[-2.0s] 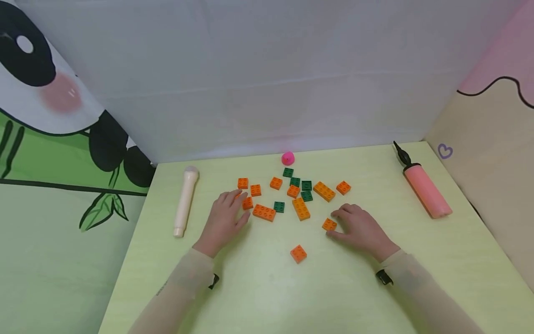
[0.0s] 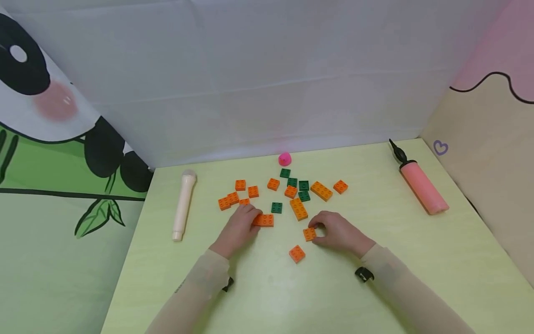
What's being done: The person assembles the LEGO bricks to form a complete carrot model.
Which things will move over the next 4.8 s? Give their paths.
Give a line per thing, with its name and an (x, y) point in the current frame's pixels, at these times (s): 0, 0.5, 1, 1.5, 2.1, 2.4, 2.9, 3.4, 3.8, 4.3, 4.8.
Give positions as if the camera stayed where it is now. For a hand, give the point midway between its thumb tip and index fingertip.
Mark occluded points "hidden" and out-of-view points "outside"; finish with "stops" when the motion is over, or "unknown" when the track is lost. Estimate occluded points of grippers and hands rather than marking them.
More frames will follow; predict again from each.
long dark orange brick: (264, 220) (274, 225) (301, 231) (306, 231) (310, 230) stops
left hand: (254, 220) (267, 227) (292, 233) (297, 233) (300, 232) stops

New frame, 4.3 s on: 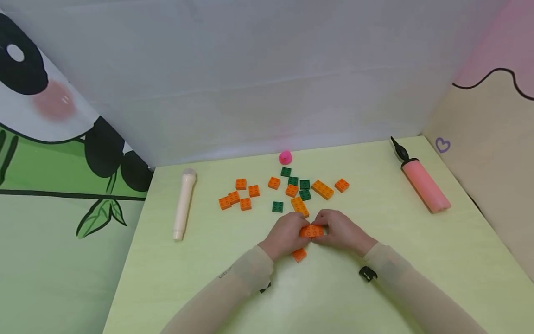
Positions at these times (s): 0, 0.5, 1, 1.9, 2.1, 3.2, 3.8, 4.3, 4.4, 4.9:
long dark orange brick: (312, 231) (312, 232) (310, 231) (290, 229) (289, 228) (288, 228) stops
long light orange brick: (300, 206) (300, 206) (300, 206) (298, 205) (298, 205) (306, 211) (307, 215) (302, 223) stops
left hand: (302, 233) (303, 234) (299, 234) (281, 231) stops
right hand: (303, 236) (303, 235) (306, 233) (289, 205) (290, 205) (293, 213) (294, 218) (288, 224) stops

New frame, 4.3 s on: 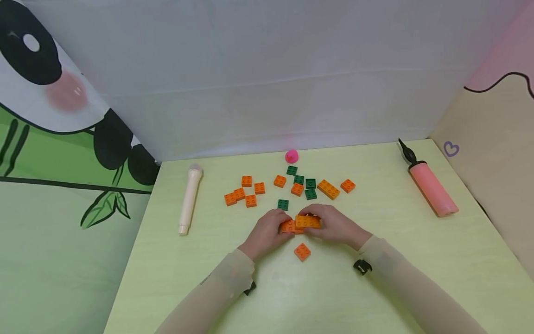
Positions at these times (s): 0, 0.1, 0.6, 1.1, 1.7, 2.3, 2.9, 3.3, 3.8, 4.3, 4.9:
right hand: (293, 223) (292, 224) (290, 226) (291, 227) (289, 228) (290, 227) (291, 226) (291, 227) (291, 226) (295, 224) (318, 192)

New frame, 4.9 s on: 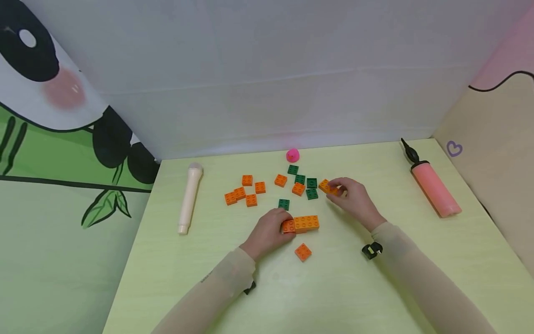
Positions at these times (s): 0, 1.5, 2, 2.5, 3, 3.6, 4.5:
long light orange brick: (329, 187) (329, 187) (329, 187) (331, 191) (329, 193) (313, 189) (285, 221)
left hand: (287, 228) (294, 216) (316, 188) (322, 189) (320, 192) (308, 188) (282, 219)
right hand: (319, 192) (297, 226) stops

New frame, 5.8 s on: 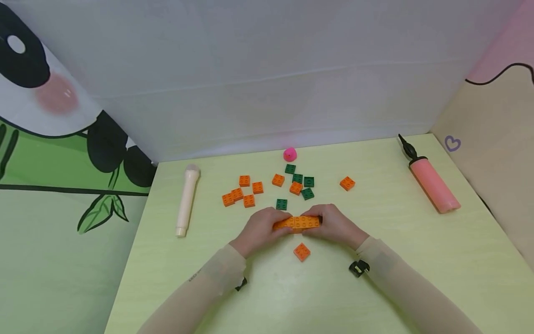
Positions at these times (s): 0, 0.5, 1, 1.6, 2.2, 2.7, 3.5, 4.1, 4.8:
small dark orange square brick: (347, 184) (347, 184) (347, 184) (347, 184) (347, 184) (347, 184) (346, 182) (345, 185) (325, 201)
right hand: (293, 226) (293, 226) (293, 226) (293, 225) (292, 224) (313, 203) (336, 181) (335, 186) (314, 203)

